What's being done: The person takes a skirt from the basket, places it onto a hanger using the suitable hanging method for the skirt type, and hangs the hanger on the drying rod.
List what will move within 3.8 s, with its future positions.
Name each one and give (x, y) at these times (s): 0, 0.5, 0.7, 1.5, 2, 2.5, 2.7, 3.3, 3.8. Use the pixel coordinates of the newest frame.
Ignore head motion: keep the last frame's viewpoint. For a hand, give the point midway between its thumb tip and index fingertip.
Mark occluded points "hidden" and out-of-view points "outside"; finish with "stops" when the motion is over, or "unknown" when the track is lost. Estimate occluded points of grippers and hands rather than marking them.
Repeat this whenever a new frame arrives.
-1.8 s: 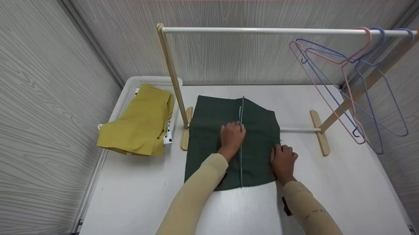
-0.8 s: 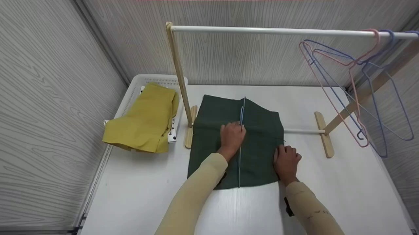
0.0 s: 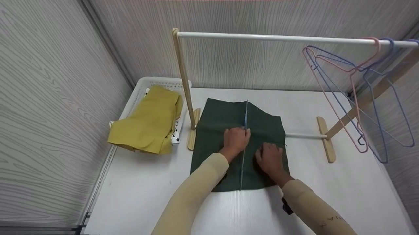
dark green skirt: (238, 145) (240, 145) (241, 145) (241, 146) (246, 137) (260, 130) (266, 125) (273, 119) (284, 109)
blue wire hanger: (245, 135) (245, 135) (244, 136) (257, 135) (267, 123) (281, 108) (285, 102) (299, 94) (317, 81)
left hand: (243, 130) (243, 125) (241, 124) (194, 124) (162, 124) (161, 131) stops
right hand: (258, 148) (242, 148) (240, 146) (254, 138) (265, 123) (281, 109) (284, 105) (299, 97) (316, 86)

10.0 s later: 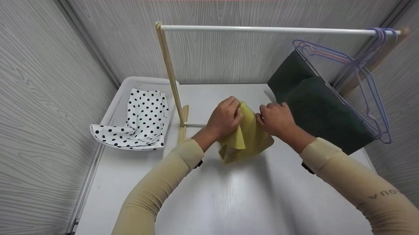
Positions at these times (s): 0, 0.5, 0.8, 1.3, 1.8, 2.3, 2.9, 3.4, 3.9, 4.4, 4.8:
mustard yellow skirt: hidden (233, 148) (233, 148) (235, 147) (238, 147) (232, 147) (231, 140) (229, 140) (227, 146) (228, 148) (227, 150)

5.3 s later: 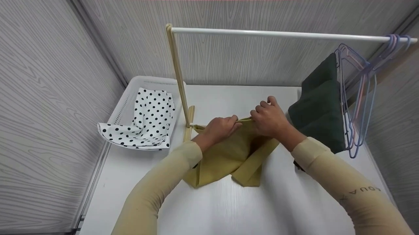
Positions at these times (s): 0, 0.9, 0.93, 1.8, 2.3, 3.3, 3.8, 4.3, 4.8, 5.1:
mustard yellow skirt: (230, 153) (235, 154) (235, 154) (235, 155) (234, 152) (239, 144) (243, 146) (245, 147) stops
left hand: (235, 121) (244, 124) (245, 124) (241, 126) (231, 125) (213, 111) (239, 108) (239, 114) (241, 120) (238, 117)
right hand: (252, 114) (254, 122) (253, 123) (252, 125) (259, 127) (280, 120) (259, 117) (249, 117) (245, 113) (248, 109)

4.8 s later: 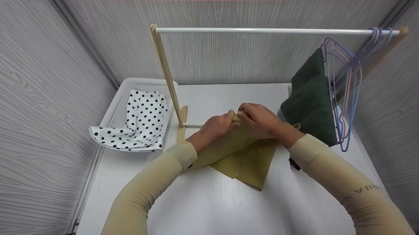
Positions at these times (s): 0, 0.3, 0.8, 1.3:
mustard yellow skirt: (238, 148) (238, 145) (241, 141) (242, 138)
left hand: (232, 118) (228, 116) (218, 118) (211, 122)
right hand: (235, 111) (238, 107) (249, 96) (257, 91)

